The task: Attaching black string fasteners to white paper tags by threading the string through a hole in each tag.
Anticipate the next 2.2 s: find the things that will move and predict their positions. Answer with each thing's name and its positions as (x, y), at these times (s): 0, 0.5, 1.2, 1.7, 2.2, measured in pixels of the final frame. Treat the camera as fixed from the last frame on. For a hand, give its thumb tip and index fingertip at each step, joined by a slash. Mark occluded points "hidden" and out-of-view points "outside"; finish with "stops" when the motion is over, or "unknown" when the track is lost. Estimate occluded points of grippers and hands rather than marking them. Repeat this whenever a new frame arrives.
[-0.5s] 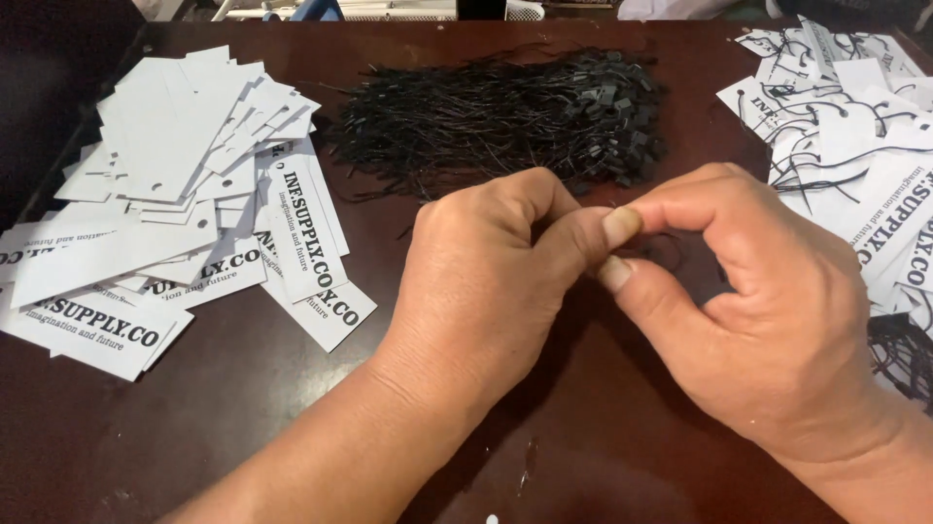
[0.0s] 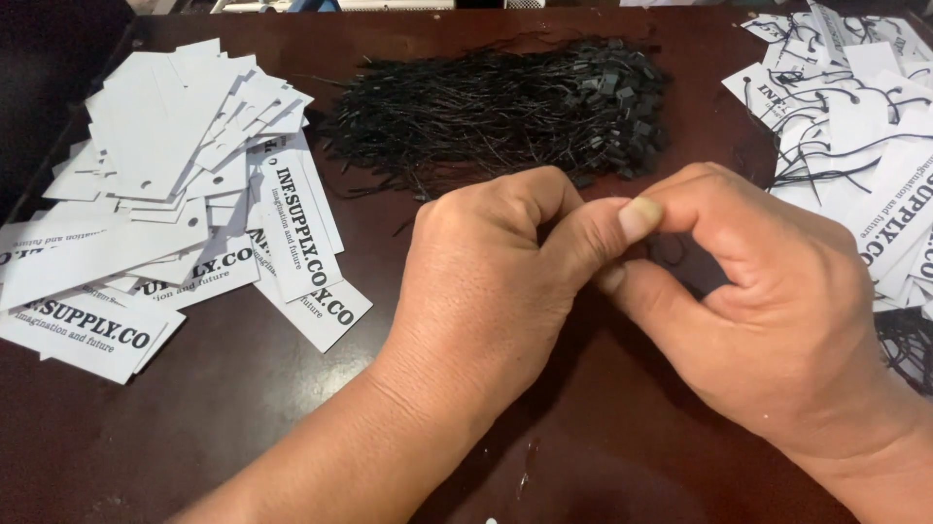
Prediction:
black string fastener: (659, 247) (647, 242) (642, 249) (615, 235) (619, 259)
left hand: (648, 203)/(537, 273) (619, 210)/(596, 275) (628, 223)/(550, 280) (462, 89)/(450, 122) (227, 139)/(151, 156)
right hand: (611, 253)/(631, 229) (619, 247)/(631, 230) (611, 252)/(626, 250) (625, 235)/(634, 242) (633, 231)/(641, 242)

